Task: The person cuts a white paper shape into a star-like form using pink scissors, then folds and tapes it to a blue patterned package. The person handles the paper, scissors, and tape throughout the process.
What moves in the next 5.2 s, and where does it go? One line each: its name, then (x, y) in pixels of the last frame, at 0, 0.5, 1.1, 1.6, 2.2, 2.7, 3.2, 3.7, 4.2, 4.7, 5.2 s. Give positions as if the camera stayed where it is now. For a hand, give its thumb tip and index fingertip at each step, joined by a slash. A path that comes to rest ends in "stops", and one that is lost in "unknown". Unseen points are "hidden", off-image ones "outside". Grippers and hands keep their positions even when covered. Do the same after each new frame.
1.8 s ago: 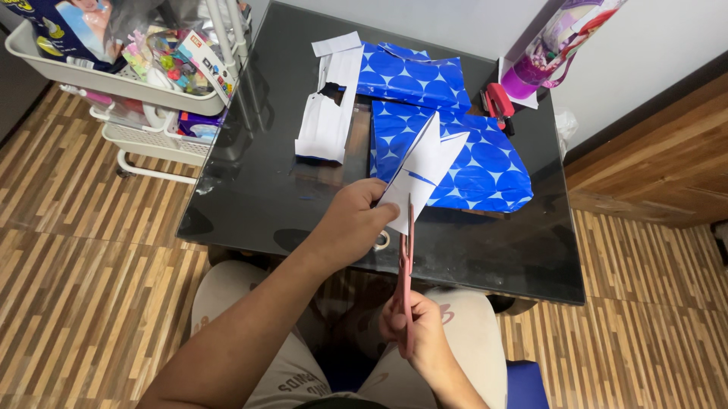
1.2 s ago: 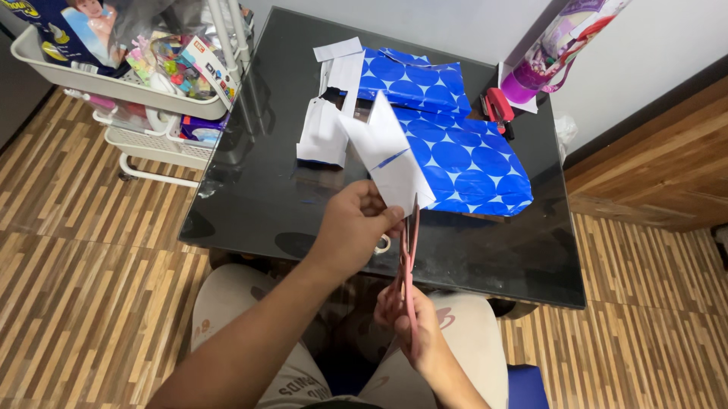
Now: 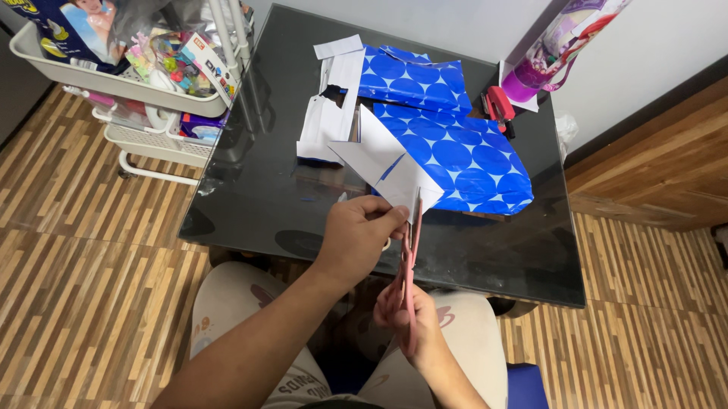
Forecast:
pink scissors: (411, 264) (408, 263) (409, 262) (406, 269) (414, 277) (412, 277) (414, 272) (415, 269) (413, 267) (397, 271) (390, 262)
white star-like paper shape: (390, 167) (391, 166) (392, 168) (387, 160) (407, 167) (412, 166) (422, 182) (424, 186) (421, 185) (387, 151) (374, 158)
left hand: (403, 210)/(403, 223) (401, 208)/(402, 218) (402, 212)/(401, 222) (395, 204)/(395, 215) (383, 199)/(372, 210) (381, 197)/(369, 207) (390, 211)/(383, 217) (391, 210)/(388, 221) (390, 210)/(394, 218) (388, 194)/(387, 202) (388, 202)/(384, 208)
right hand: (397, 314)/(391, 308) (405, 312)/(393, 310) (394, 306)/(396, 314) (389, 319)/(396, 317) (438, 334)/(402, 330) (432, 332)/(402, 328) (439, 327)/(405, 325) (434, 325)/(406, 320) (430, 318)/(405, 320) (381, 322)/(385, 311) (389, 314)/(368, 300)

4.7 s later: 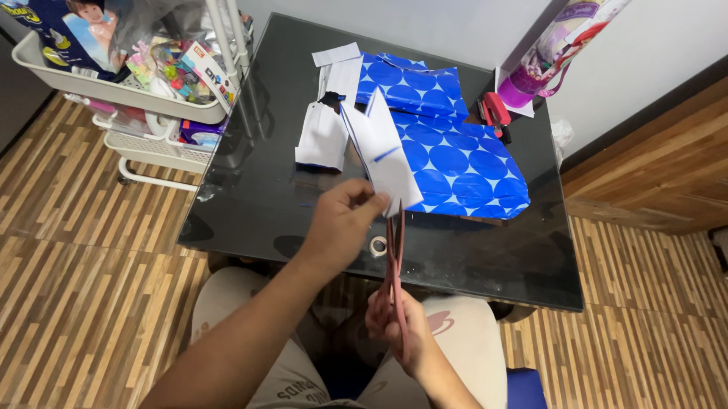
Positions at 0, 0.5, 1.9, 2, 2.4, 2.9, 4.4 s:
pink scissors: (394, 275) (387, 266) (402, 258) (402, 258) (400, 259) (451, 223) (438, 157)
white star-like paper shape: (383, 156) (370, 163) (387, 188) (387, 188) (386, 189) (389, 196) (386, 204)
left hand: (384, 198)/(383, 206) (384, 206)/(380, 212) (392, 229)/(392, 239) (392, 230)/(393, 239) (391, 230)/(393, 234) (364, 208)/(372, 210) (375, 201)/(376, 205)
right hand: (378, 326)/(382, 315) (385, 318)/(365, 303) (410, 309)/(374, 294) (409, 307)/(375, 293) (397, 298)/(379, 299) (410, 259)/(411, 243) (393, 212)/(418, 193)

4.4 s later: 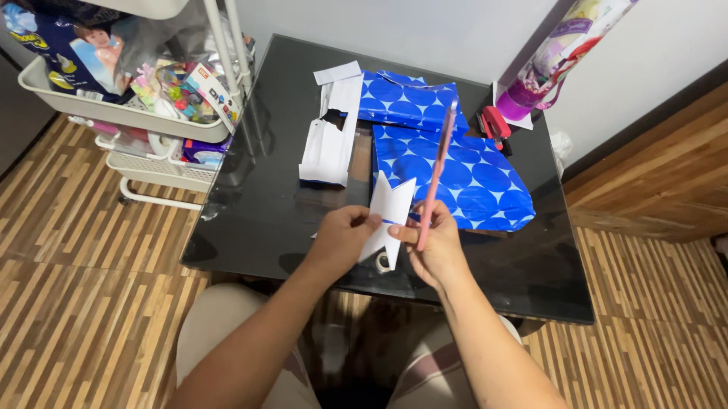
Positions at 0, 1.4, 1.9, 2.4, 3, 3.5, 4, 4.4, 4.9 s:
pink scissors: (437, 173) (415, 186) (418, 185) (480, 160) (470, 164) (470, 172) (428, 184) (407, 218) (408, 236)
white star-like paper shape: (388, 222) (282, 197) stops
creased white sheet of wrapping paper: (332, 134) (332, 134) (339, 105) (398, 139) (402, 165) (405, 170) (382, 163) (383, 149) (376, 142)
left hand: (377, 218)/(378, 221) (304, 179)/(307, 153) (331, 155)/(336, 150) (399, 213)/(396, 202) (387, 189)/(395, 180) (385, 190)/(377, 179) (369, 187)/(358, 170) (363, 175)/(354, 147) (362, 176)/(345, 125)
right hand: (395, 228)/(419, 208) (406, 215)/(408, 220) (410, 214)/(404, 215) (418, 193)/(427, 164) (414, 198)/(427, 180) (413, 199)/(441, 178) (417, 210)/(410, 218) (412, 234)/(412, 264) (426, 258)/(418, 280)

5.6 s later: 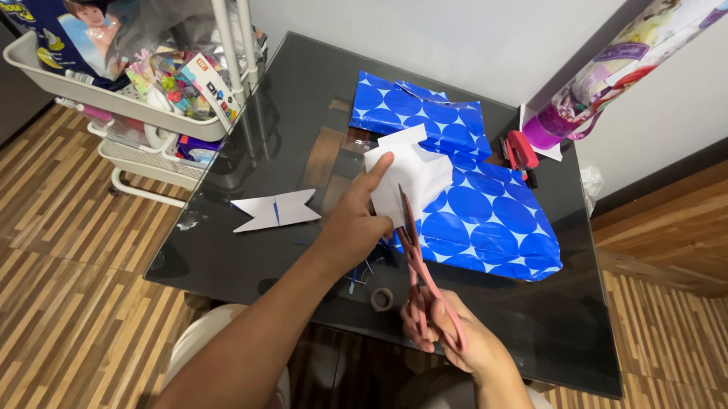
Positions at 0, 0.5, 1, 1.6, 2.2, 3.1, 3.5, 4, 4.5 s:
pink scissors: (419, 264) (416, 261) (411, 261) (412, 254) (415, 253) (395, 217) (374, 207) (354, 222) (349, 224)
creased white sheet of wrapping paper: (409, 176) (410, 175) (408, 174) (412, 177) (419, 179) (436, 177) stops
small blue and white paper strip: hidden hidden hidden hidden (392, 205) (355, 183) (285, 162) (253, 171) (283, 205)
left hand: (387, 225)/(393, 156) (387, 222)/(394, 152) (384, 224)/(371, 140) (388, 231)/(382, 148) (395, 241)/(390, 154) (365, 206)/(336, 141) (291, 169)/(281, 143) (260, 191)/(268, 174) (282, 223)/(265, 170)
right hand: (445, 300)/(418, 317) (448, 301)/(419, 327) (433, 305)/(417, 323) (433, 300)/(414, 317) (427, 289)/(412, 311) (408, 237)/(394, 264) (381, 241)/(381, 246) (355, 252)/(375, 259) (352, 266)/(373, 239)

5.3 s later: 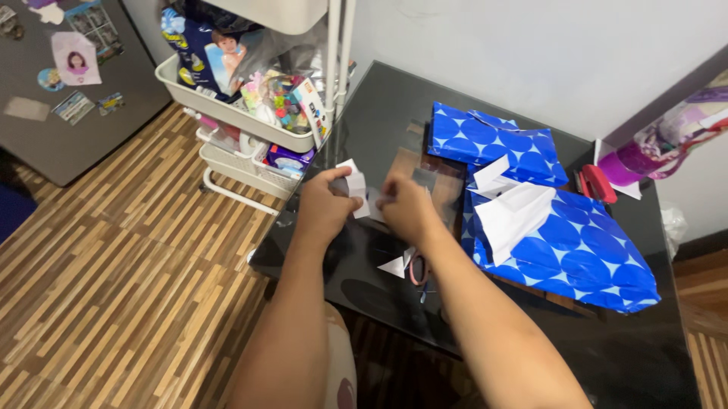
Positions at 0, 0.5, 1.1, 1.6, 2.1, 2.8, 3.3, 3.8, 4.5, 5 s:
white star-like paper shape: (371, 206) (497, 253) (542, 256) (540, 253) (529, 251) (529, 245) (526, 239) (527, 240) (518, 240) (508, 239)
small blue and white paper strip: (354, 187) (512, 241) (561, 255) (558, 260) (544, 260) (547, 250) (541, 247) (536, 244) (526, 246) (516, 244)
left hand: (358, 206)/(348, 174) (474, 258)/(506, 201) (514, 280)/(489, 256) (502, 272)/(502, 266) (513, 276)/(508, 261) (509, 266)/(498, 261) (504, 259)/(500, 251) (500, 251)/(484, 240) (491, 247)/(495, 241) (479, 248)/(480, 243)
right hand: (378, 203)/(386, 191) (502, 256)/(491, 248) (553, 257)/(554, 260) (555, 256)/(575, 258) (537, 263)/(541, 242) (533, 254)/(549, 242) (527, 253)/(548, 243) (526, 254)/(547, 245) (522, 254)/(533, 239) (510, 257)/(522, 243)

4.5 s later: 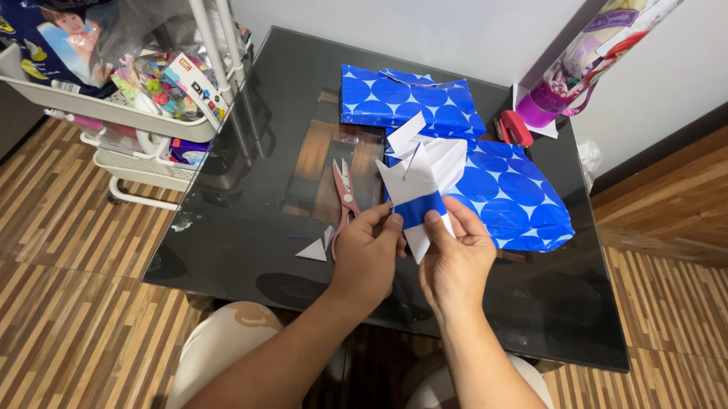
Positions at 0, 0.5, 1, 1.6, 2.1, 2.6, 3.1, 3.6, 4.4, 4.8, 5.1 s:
pink scissors: (347, 201) (347, 201) (347, 201) (347, 201) (347, 201) (336, 228) (326, 208) (411, 182) (496, 183) (409, 248) (382, 278)
white star-like paper shape: (417, 204) (408, 205) (406, 209) (417, 223) (356, 202) (334, 198) (324, 191) (358, 251) (388, 178) (357, 149) (377, 157)
small blue and white paper strip: (420, 210) (411, 210) (407, 215) (304, 197) (272, 207) stops
left hand: (400, 214)/(407, 207) (389, 217)/(392, 212) (390, 220)/(395, 213) (283, 188)/(283, 185) (355, 205)/(358, 201) (330, 194)/(333, 189) (320, 182)/(327, 175) (357, 250)/(367, 219) (392, 198)/(396, 188) (345, 170)/(359, 174) (357, 173)/(366, 186)
right hand: (432, 215)/(442, 198) (423, 221)/(433, 204) (430, 216)/(419, 211) (428, 236)/(423, 218) (365, 220)/(369, 217) (349, 246)/(366, 244) (354, 228)/(378, 225) (396, 238)/(401, 211) (423, 225)/(445, 214) (463, 314)/(424, 277) (448, 351)/(407, 306)

